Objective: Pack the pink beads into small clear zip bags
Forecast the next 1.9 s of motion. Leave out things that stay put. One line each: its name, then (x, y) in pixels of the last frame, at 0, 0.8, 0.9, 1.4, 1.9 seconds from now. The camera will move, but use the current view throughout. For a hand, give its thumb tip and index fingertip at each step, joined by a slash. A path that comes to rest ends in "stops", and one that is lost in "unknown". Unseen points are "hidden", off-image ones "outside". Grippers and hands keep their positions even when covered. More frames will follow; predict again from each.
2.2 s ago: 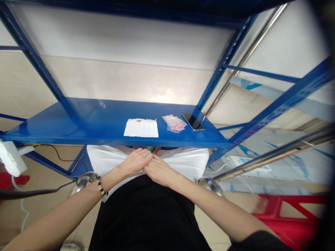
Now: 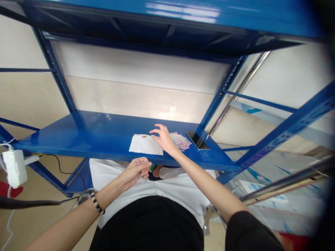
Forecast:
small clear zip bag: (143, 177) (138, 171) stops
small pink bead: hidden (142, 133) (137, 132) (136, 149) hidden
left hand: (152, 163)/(146, 165) (149, 156)/(143, 159) stops
right hand: (154, 135)/(150, 134) (142, 132)/(141, 133) (138, 132)/(138, 132) (137, 148)/(136, 149) (144, 135)/(144, 136)

